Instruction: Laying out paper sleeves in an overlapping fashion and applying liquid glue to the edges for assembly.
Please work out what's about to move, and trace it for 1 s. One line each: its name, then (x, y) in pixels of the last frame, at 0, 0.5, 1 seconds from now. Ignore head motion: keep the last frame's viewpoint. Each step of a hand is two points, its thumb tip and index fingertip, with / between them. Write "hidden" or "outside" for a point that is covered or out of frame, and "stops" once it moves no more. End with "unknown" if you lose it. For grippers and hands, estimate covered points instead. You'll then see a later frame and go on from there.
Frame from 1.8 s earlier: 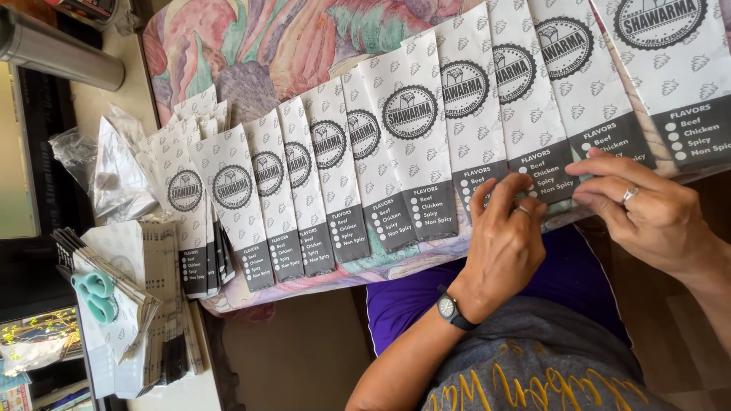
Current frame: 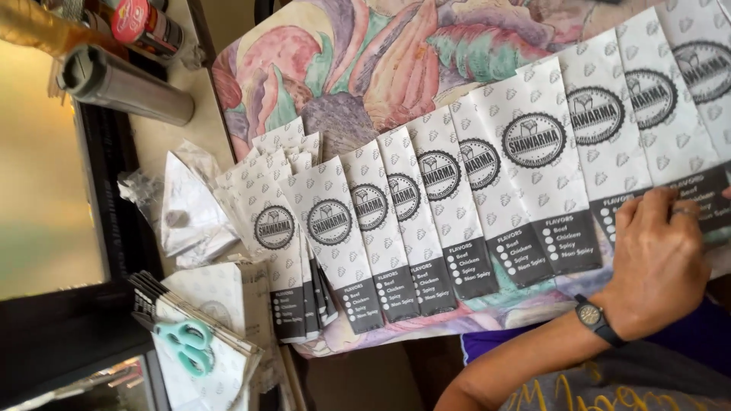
left hand: (681, 246)/(688, 223) (663, 230)/(683, 207) (471, 317)/(479, 330)

